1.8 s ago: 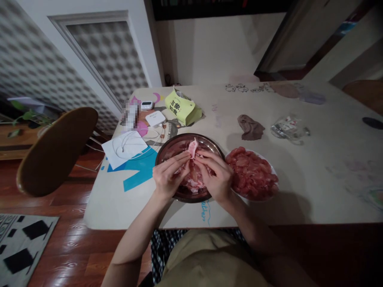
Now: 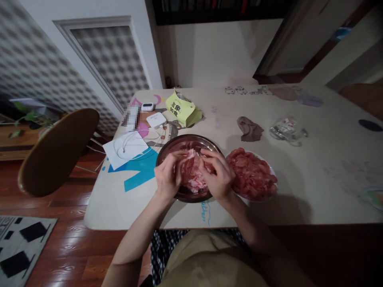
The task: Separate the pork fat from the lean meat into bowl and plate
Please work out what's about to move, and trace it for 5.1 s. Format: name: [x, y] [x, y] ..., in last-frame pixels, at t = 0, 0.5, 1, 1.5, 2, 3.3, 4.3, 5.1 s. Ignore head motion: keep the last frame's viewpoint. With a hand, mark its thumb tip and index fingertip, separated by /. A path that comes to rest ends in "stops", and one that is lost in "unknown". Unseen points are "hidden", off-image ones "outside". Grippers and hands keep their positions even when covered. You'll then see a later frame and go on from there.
left hand: [182, 161]/[187, 160] [188, 161]/[193, 157] [189, 164]/[195, 157] [185, 166]/[196, 161] [186, 170]/[195, 163] [188, 165]/[196, 161] [194, 166]/[199, 158] [195, 166]/[197, 158]

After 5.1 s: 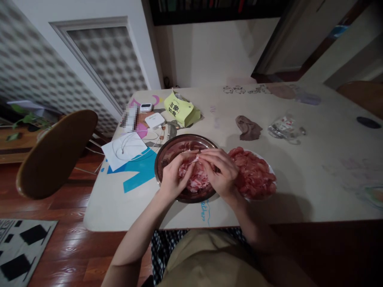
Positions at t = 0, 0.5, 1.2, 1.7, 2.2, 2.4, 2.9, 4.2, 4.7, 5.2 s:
raw pork slice with fat: [197, 159] [203, 161] [184, 155] [188, 152] [188, 155] [189, 156] [187, 161] [170, 159] [175, 152] [183, 157]
left hand: [193, 166]/[196, 157] [193, 170]/[201, 172] [187, 158]/[183, 151] [193, 160]/[188, 146] [188, 160]/[190, 151] [192, 163]/[190, 150] [187, 163]/[192, 157] [170, 161]/[172, 158] [181, 157]/[175, 150] [188, 162]/[185, 157]
right hand: [202, 159]/[196, 157] [210, 153]/[205, 154] [193, 163]/[190, 155] [198, 157]/[195, 156] [201, 161]/[194, 154] [198, 162]/[193, 156] [202, 163]/[191, 162] [209, 162]/[201, 162] [199, 160]/[196, 160] [199, 159]/[195, 150]

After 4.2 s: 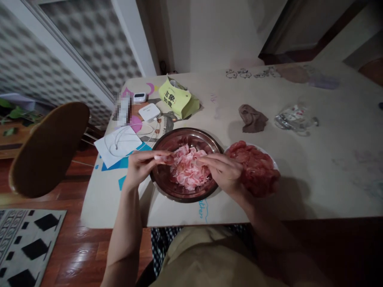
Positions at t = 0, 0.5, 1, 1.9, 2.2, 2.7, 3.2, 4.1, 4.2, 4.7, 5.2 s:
raw pork slice with fat: [164, 158] [169, 150] [178, 155] [181, 164] [180, 164] [183, 163] [183, 163] [184, 162] [184, 162] [184, 164] [181, 161]
left hand: [163, 160]/[166, 156] [176, 156]/[169, 148] [183, 160]/[181, 155] [187, 167]/[190, 160] [186, 166]/[187, 154] [187, 165]/[187, 158] [188, 166]/[188, 160] [186, 165]/[186, 158] [187, 165]/[187, 159] [187, 165]/[188, 159] [184, 161]/[185, 155]
right hand: [206, 160]/[197, 160] [196, 157]/[193, 157] [196, 155]/[192, 146] [191, 172]/[180, 169] [192, 167]/[184, 165] [192, 169]/[184, 163] [192, 169]/[183, 165] [192, 170]/[190, 169] [192, 169]/[189, 168] [192, 169]/[188, 169] [198, 169]/[187, 169]

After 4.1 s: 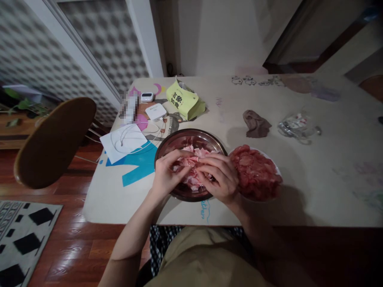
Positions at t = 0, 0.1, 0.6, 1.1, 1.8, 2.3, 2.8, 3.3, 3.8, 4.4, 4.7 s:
raw pork slice with fat: [191, 161] [191, 161] [190, 163] [188, 160] [192, 160] [214, 159] [267, 167] [286, 169] [284, 172] [282, 170] [284, 169]
left hand: [192, 164]/[193, 158] [193, 164]/[193, 158] [193, 164]/[194, 158] [190, 160]/[191, 155] [193, 164]/[195, 154] [216, 164]/[207, 144] [285, 182]/[270, 153] [287, 175]/[288, 162] [270, 175]/[288, 172] [265, 172]/[273, 172] [266, 173]/[277, 171]
right hand: [198, 169]/[197, 168] [198, 169]/[197, 167] [199, 169]/[195, 168] [205, 169]/[194, 168] [200, 166]/[196, 165] [221, 166]/[219, 165] [273, 178]/[273, 174] [288, 179]/[295, 174] [287, 180]/[287, 179] [294, 176]/[292, 175] [301, 176]/[298, 174]

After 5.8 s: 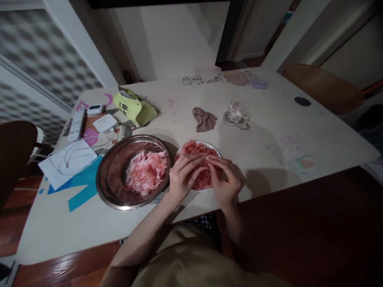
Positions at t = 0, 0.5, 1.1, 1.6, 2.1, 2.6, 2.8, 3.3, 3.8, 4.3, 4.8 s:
raw pork slice with fat: [205, 159] [204, 160] [216, 158] [219, 157] [219, 159] [219, 161] [218, 162] [214, 161] [215, 163] [207, 160] [181, 158]
left hand: [204, 169]/[207, 158] [199, 168]/[204, 161] [198, 166]/[202, 162] [197, 165]/[206, 160] [188, 161]/[205, 158] [171, 154]/[183, 145] [173, 153]/[184, 141] [177, 158]/[190, 148] [192, 156]/[205, 147] [208, 168]/[211, 153] [179, 163]/[181, 155]
right hand: [212, 164]/[208, 161] [212, 166]/[206, 162] [226, 159]/[222, 156] [228, 158]/[224, 155] [230, 160]/[226, 157] [228, 163]/[224, 160] [227, 163]/[223, 160] [224, 163]/[220, 160] [224, 164]/[219, 160] [214, 165]/[211, 162] [190, 162]/[182, 161]

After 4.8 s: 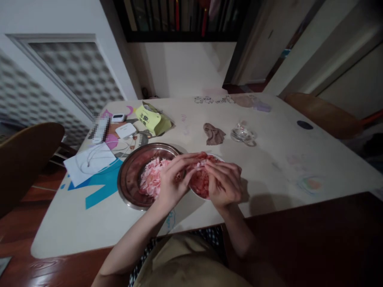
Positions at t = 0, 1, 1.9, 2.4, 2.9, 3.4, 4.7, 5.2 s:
raw pork slice with fat: [202, 164] [146, 163] [150, 166] [154, 165] [150, 161] [144, 162] [147, 156] [147, 157]
left hand: [199, 169]/[202, 162] [146, 165]/[150, 156] [145, 168]/[146, 153] [145, 169]/[154, 161] [151, 164]/[152, 158] [150, 164]/[148, 156] stops
right hand: [209, 169]/[204, 167] [153, 169]/[140, 165] [157, 169]/[146, 165] [163, 166]/[151, 166] [158, 162]/[153, 155] [158, 165]/[149, 160] [157, 164]/[153, 160] [159, 163]/[153, 163]

